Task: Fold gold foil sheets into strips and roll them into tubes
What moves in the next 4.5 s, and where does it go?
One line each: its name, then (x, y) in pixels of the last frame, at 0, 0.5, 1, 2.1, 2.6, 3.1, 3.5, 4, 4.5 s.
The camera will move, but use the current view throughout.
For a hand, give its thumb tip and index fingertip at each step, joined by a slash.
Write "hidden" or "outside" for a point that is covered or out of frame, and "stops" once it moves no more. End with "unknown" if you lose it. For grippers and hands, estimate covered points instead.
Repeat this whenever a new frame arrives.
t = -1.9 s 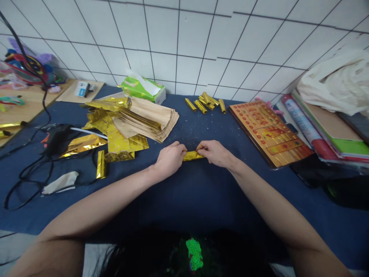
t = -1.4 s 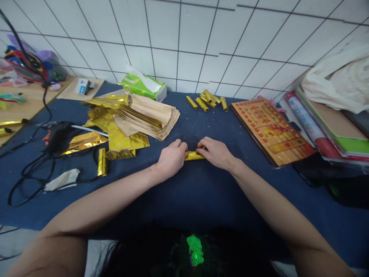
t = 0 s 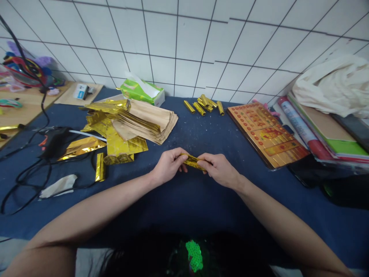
left hand: (190, 156)/(190, 160) (188, 160)/(189, 161) (187, 160)/(188, 161) (188, 162)/(190, 161) (189, 160)/(189, 163) (187, 156)/(187, 162) (187, 159)/(188, 164) (185, 157)/(186, 162) (190, 162)/(190, 168)
right hand: (198, 162)/(197, 167) (198, 163)/(196, 166) (197, 161)/(195, 167) (198, 164)/(191, 164) (199, 161)/(197, 168) (199, 161)/(198, 169) (197, 163)/(198, 171) (196, 168)/(196, 174) (193, 170)/(199, 176)

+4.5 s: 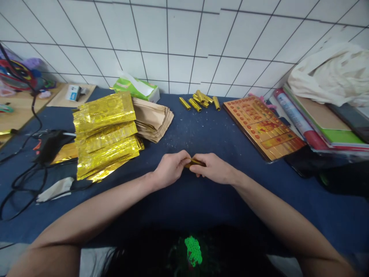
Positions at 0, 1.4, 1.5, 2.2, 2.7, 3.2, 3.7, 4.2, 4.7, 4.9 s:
folded gold foil strip: (193, 162) (191, 150) (192, 153) (191, 156) (192, 165) (191, 161) (190, 171) (191, 166) (191, 160) (191, 160)
left hand: (186, 159)/(187, 164) (184, 151)/(179, 157) (185, 154)/(180, 159) (189, 155)/(182, 163) (191, 161)/(185, 171) (189, 156)/(182, 168) (190, 165)/(189, 173) (186, 162)/(184, 168) (182, 155)/(181, 163) (182, 153)/(180, 161)
right hand: (190, 167)/(196, 172) (202, 148)/(196, 146) (199, 151)/(192, 155) (196, 156)/(202, 169) (193, 161)/(203, 172) (195, 156)/(204, 168) (189, 167)/(203, 173) (193, 160)/(204, 170) (197, 152)/(207, 165) (199, 149)/(207, 163)

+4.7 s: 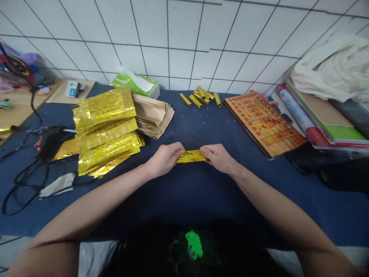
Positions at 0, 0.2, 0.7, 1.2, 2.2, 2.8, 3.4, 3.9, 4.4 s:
folded gold foil strip: (191, 156) (191, 156) (189, 152) (190, 153) (191, 151) (190, 158) (190, 165) (191, 168) (187, 160)
left hand: (183, 151)/(181, 159) (182, 149)/(181, 158) (189, 154)/(187, 154) (189, 157)/(189, 153) (187, 149)/(186, 154) (189, 154)/(187, 159) (188, 166)/(185, 169) (191, 169)/(189, 174) (183, 157)/(184, 163)
right hand: (198, 148)/(207, 161) (200, 145)/(207, 159) (197, 149)/(203, 161) (196, 150)/(200, 160) (194, 154)/(194, 155) (194, 154)/(195, 161) (193, 159)/(196, 163) (193, 160)/(197, 165) (194, 156)/(196, 163)

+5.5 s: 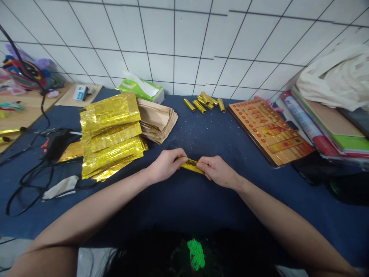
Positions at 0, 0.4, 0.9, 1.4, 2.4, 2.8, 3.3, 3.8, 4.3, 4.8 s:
folded gold foil strip: (192, 165) (191, 162) (190, 159) (193, 158) (192, 161) (192, 157) (191, 157) (191, 156) (191, 154) (192, 150)
left hand: (187, 157)/(185, 163) (192, 158)/(186, 160) (187, 150)/(183, 157) (187, 151)/(184, 158) (184, 152)/(182, 160) (184, 149)/(184, 153) (186, 151)/(186, 155) (185, 149)/(184, 153) (185, 148)/(182, 152) (180, 151)/(175, 146)
right hand: (197, 164)/(202, 173) (197, 162)/(202, 172) (196, 164)/(200, 172) (198, 165)/(204, 171) (194, 167)/(199, 175) (196, 163)/(203, 172) (196, 162)/(194, 166) (199, 161)/(198, 152) (201, 161)/(200, 159) (205, 158)/(202, 157)

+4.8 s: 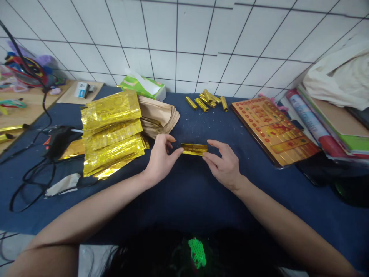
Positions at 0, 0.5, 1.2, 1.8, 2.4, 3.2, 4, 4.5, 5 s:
folded gold foil strip: (194, 149) (193, 158) (189, 162) (190, 167) (194, 164) (192, 155) stops
left hand: (182, 150)/(177, 144) (181, 155)/(186, 157) (183, 159)/(191, 159) (184, 164)/(192, 163) (192, 162)/(193, 158) (182, 153)/(182, 147) (181, 158)/(185, 157) (181, 156)/(181, 158) (182, 156)/(181, 151)
right hand: (207, 157)/(204, 156) (202, 162)/(200, 155) (201, 163)/(195, 162) (197, 170)/(197, 163) (206, 158)/(204, 157) (204, 161)/(202, 163) (204, 160)/(200, 161) (203, 159)/(200, 162) (200, 163)/(200, 164)

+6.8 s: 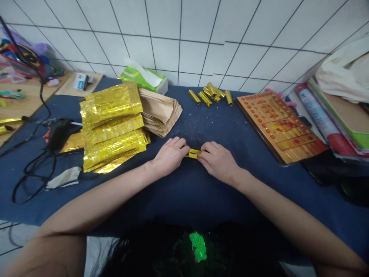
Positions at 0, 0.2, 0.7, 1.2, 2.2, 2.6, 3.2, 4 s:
left hand: (183, 152)/(185, 154) (185, 153)/(186, 155) (189, 157)/(188, 159) (189, 158)/(192, 158) (189, 159)/(191, 157) (191, 158)/(192, 156) (192, 162)/(194, 157) (188, 158)/(193, 157)
right hand: (199, 157)/(200, 159) (202, 157)/(198, 157) (208, 151)/(205, 151) (207, 151)/(202, 148) (192, 161)/(192, 143) (204, 155)/(198, 140) (205, 168)/(201, 149) (203, 143)/(204, 144)

